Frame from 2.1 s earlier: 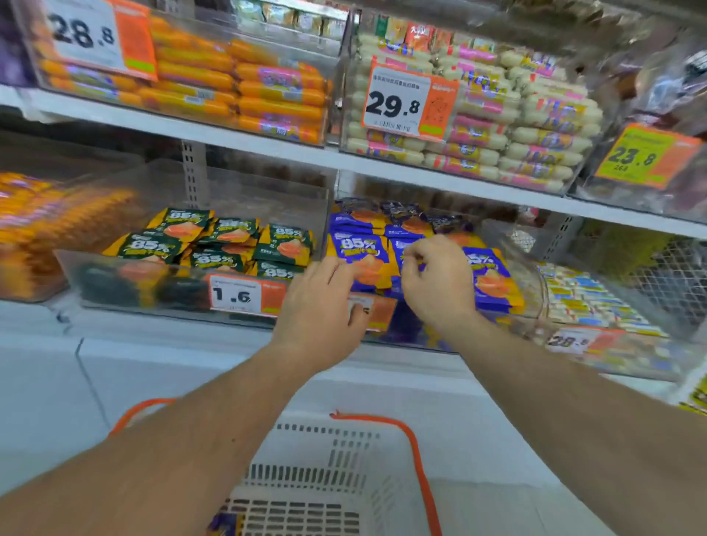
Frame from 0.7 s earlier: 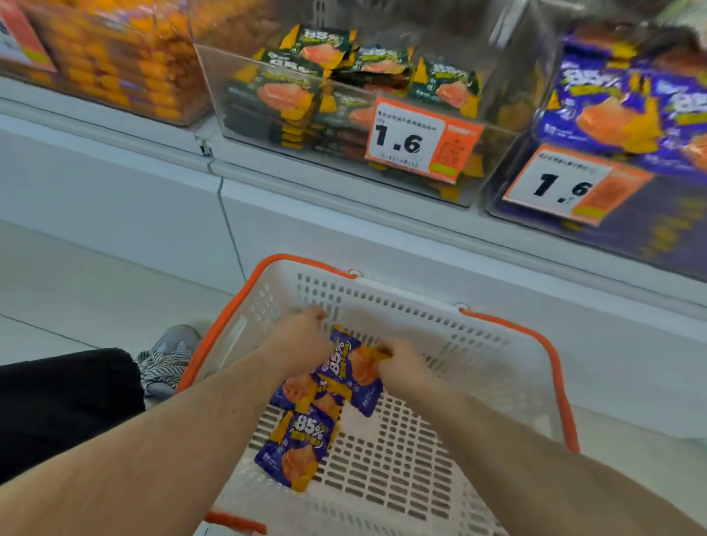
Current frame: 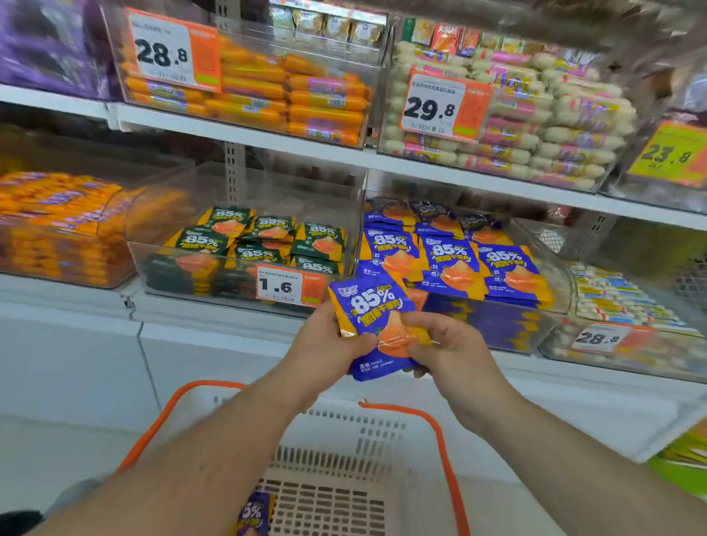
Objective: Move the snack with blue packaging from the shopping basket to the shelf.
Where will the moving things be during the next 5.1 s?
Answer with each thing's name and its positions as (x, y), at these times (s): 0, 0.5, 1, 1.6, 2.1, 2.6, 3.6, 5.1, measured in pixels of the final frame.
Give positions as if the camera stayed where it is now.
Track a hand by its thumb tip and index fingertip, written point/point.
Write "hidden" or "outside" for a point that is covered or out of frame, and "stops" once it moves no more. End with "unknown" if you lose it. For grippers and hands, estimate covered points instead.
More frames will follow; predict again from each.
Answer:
blue snack packet: (379, 324) (399, 205) (382, 205) (389, 206) stops
blue snack packet: (207, 513) (207, 513) (207, 513) (207, 513) (207, 513) (211, 492) (230, 502) (372, 332)
left hand: (374, 337)/(371, 309) (386, 287)/(362, 228) (385, 290)/(364, 239) (387, 280)/(367, 233) (262, 437)/(271, 421) (209, 494)/(202, 495) (208, 507)/(213, 499) (355, 344)/(360, 334)
right hand: (406, 349)/(398, 322) (417, 224)/(419, 203) (393, 205)/(400, 214) (398, 203)/(401, 201) (276, 446)/(272, 457) (219, 503)/(238, 463) (257, 513)/(258, 509) (382, 355)/(392, 333)

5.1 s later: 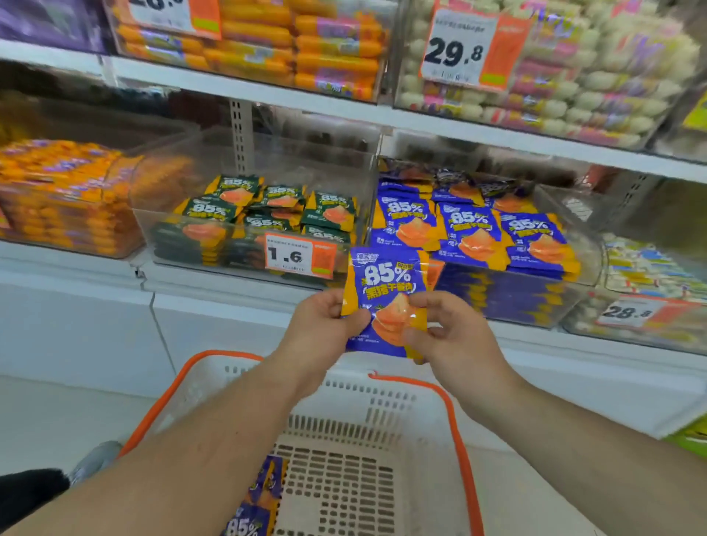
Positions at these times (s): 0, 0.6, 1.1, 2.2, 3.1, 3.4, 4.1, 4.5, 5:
blue snack packet: (386, 302) (478, 180) (456, 180) stops
blue snack packet: (249, 524) (249, 524) (249, 524) (249, 524) (262, 491) (319, 386) (486, 237) (530, 190) (510, 191)
left hand: (368, 314)/(372, 304) (428, 224)/(392, 185) (416, 222)/(388, 180) (277, 406)/(284, 401) (259, 434)/(254, 415) (316, 401)/(313, 387) (454, 238)/(417, 194) (431, 218)/(400, 182) (428, 225)/(394, 185)
right hand: (396, 326)/(407, 303) (494, 198)/(497, 174) (466, 195)/(472, 194) (301, 374)/(304, 393) (287, 460)/(282, 467) (343, 367)/(340, 369) (504, 266)/(511, 226) (552, 202)/(548, 179) (534, 192)/(536, 193)

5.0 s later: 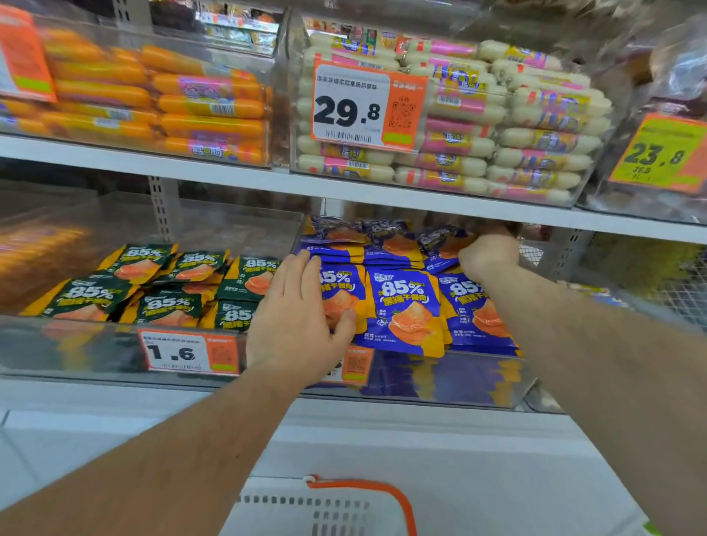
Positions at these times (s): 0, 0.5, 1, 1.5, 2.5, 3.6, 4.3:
blue snack packet: outside outside outside outside outside (309, 289) (310, 299)
left hand: (350, 302)/(311, 255) (346, 306)/(319, 256) (146, 526)/(163, 502) outside (195, 503)/(198, 489) (301, 331)/(275, 304) (300, 331)/(276, 313)
right hand: (474, 249)/(477, 249) (443, 247)/(448, 245) (206, 522)/outside outside (249, 477)/(251, 475) (322, 296)/(335, 270) (310, 308)/(311, 271)

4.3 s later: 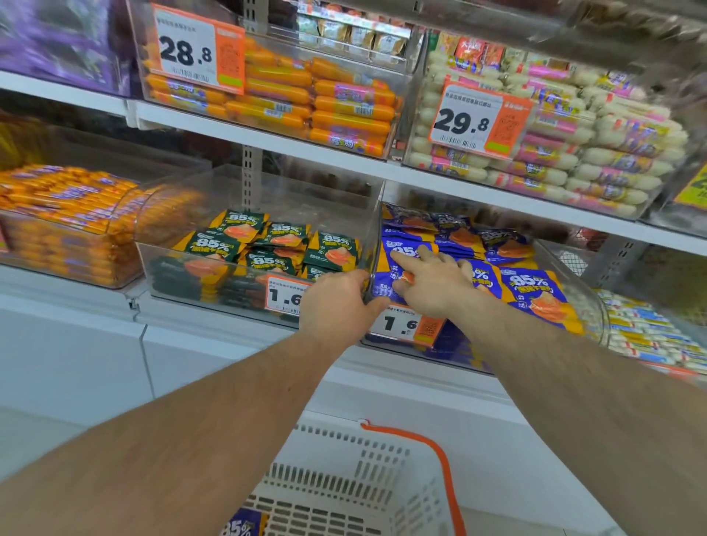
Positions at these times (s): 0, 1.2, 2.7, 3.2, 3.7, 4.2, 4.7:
blue snack packet: (242, 525) outside (448, 337) (541, 319) (564, 270) (489, 276) (476, 271)
left hand: (390, 293)/(368, 278) (218, 485)/(223, 478) (436, 313)/(431, 303) (451, 322)/(447, 317) (479, 313)/(463, 306) (470, 309)/(452, 310) (484, 303)/(471, 282)
right hand: (393, 278)/(393, 249) outside/(266, 503) (403, 383)/(461, 309) (493, 351)/(551, 297) (519, 289)/(568, 254) (467, 275)/(484, 258) (465, 287)/(469, 265)

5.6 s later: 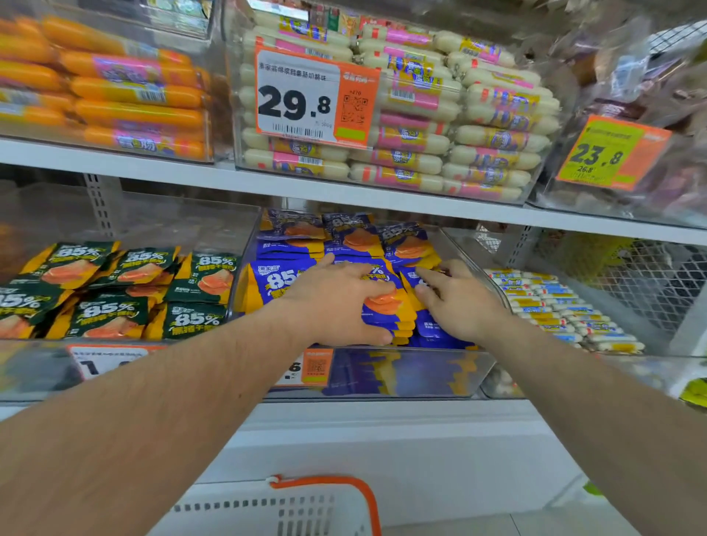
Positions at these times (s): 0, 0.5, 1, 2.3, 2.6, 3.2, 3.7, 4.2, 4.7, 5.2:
blue snack packet: (281, 283) (281, 283) (281, 283) (281, 283) (281, 380) (285, 361) (412, 247) (419, 238) (421, 239) (405, 240)
left hand: (393, 333)/(399, 278) (401, 330)/(401, 276) (399, 330)/(400, 279) (392, 335)/(384, 272) (342, 334)/(343, 286) (315, 280)/(315, 263) (339, 281)/(340, 255) (393, 325)/(392, 278) (394, 325)/(392, 277) (288, 324)/(287, 287)
right hand: (417, 284)/(418, 267) (397, 239)/(396, 233) (387, 242)/(393, 238) unknown

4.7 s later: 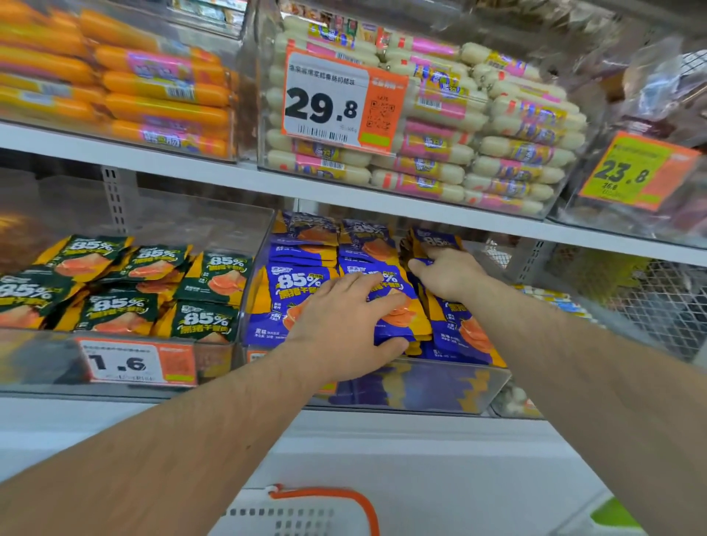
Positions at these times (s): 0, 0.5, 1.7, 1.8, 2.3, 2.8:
left hand: (407, 335)/(407, 286) (302, 328)/(301, 291) (114, 306)/(121, 326) (88, 290)/(92, 311) (70, 304)/(5, 334) (70, 303)/(11, 328)
right hand: (410, 257)/(423, 248) (316, 261)/(318, 273) (140, 284)/(171, 249) (109, 280)/(129, 241) (72, 280)/(108, 283) (130, 261)/(148, 260)

